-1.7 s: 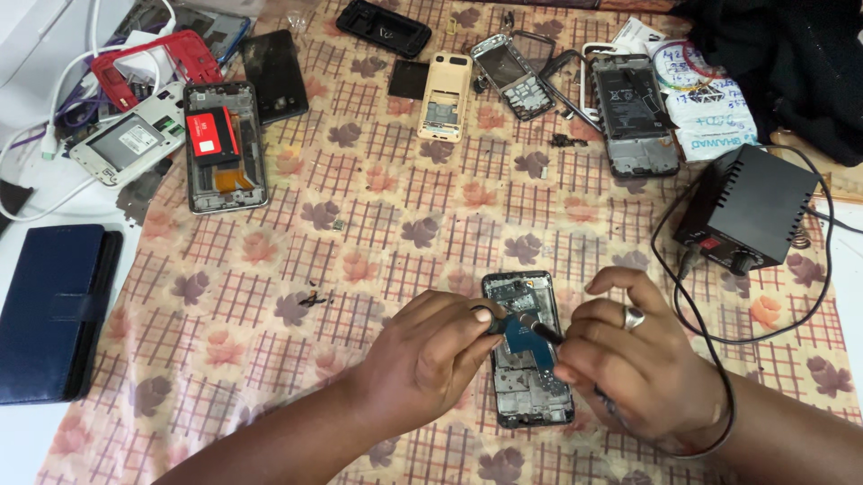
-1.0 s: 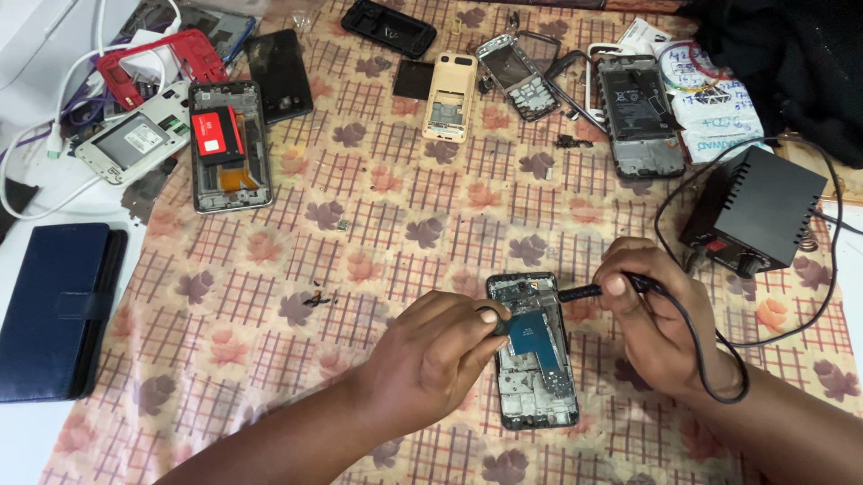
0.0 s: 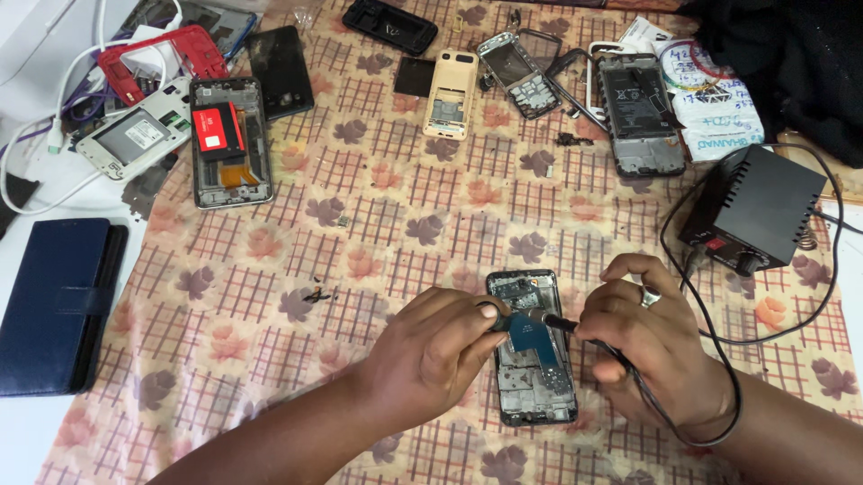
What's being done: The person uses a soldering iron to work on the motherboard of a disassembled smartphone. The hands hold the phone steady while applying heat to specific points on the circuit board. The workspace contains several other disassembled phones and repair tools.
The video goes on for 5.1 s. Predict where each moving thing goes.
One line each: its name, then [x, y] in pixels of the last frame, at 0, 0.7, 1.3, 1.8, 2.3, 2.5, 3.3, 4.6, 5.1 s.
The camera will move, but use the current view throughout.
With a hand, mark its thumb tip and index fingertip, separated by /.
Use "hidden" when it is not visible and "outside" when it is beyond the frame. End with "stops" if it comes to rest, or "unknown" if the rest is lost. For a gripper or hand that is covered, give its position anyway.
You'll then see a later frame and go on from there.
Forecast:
black corded soldering iron: [568, 326] [593, 300] [579, 308] [568, 323] [593, 294] [591, 297] [588, 299] [570, 323] [591, 304]
right hand: [587, 354]/[585, 329] [628, 294]/[609, 287] [600, 314]/[599, 301] [587, 340]/[588, 332] [635, 283]/[610, 279] [626, 290]/[608, 285] [615, 296]/[602, 289] [586, 331]/[589, 327] [618, 298]/[612, 293]

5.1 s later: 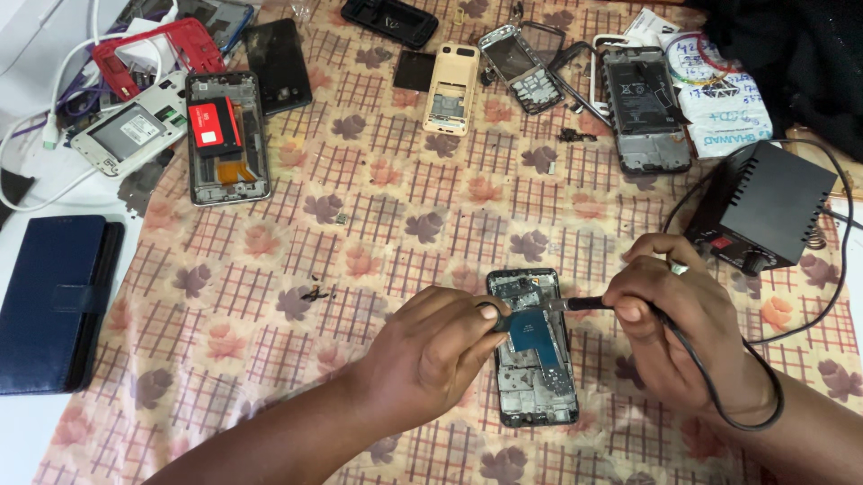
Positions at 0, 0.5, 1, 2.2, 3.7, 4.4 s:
black corded soldering iron: [593, 303] [593, 305] [573, 327] [598, 286] [599, 297] [596, 295]
right hand: [621, 298]/[615, 292] [616, 297]/[613, 294] [582, 344]/[593, 340] [635, 263]/[622, 266] [625, 283]/[621, 284] [617, 275]/[620, 275]

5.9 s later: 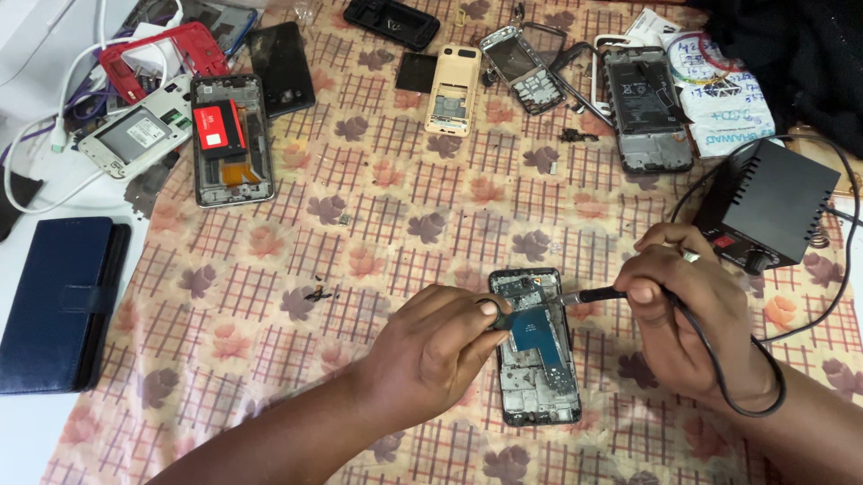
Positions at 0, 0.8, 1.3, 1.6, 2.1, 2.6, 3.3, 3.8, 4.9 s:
black corded soldering iron: [604, 294] [604, 296] [604, 292] [604, 295] [597, 301] [601, 292] [593, 302] [616, 263] [586, 317]
right hand: [634, 278]/[624, 278] [632, 284]/[623, 280] [637, 279]/[625, 276] [630, 281]/[622, 278] [626, 287]/[623, 291] [628, 280]/[621, 279] [617, 299]/[618, 300] [659, 236]/[635, 245] [603, 329]/[611, 329]

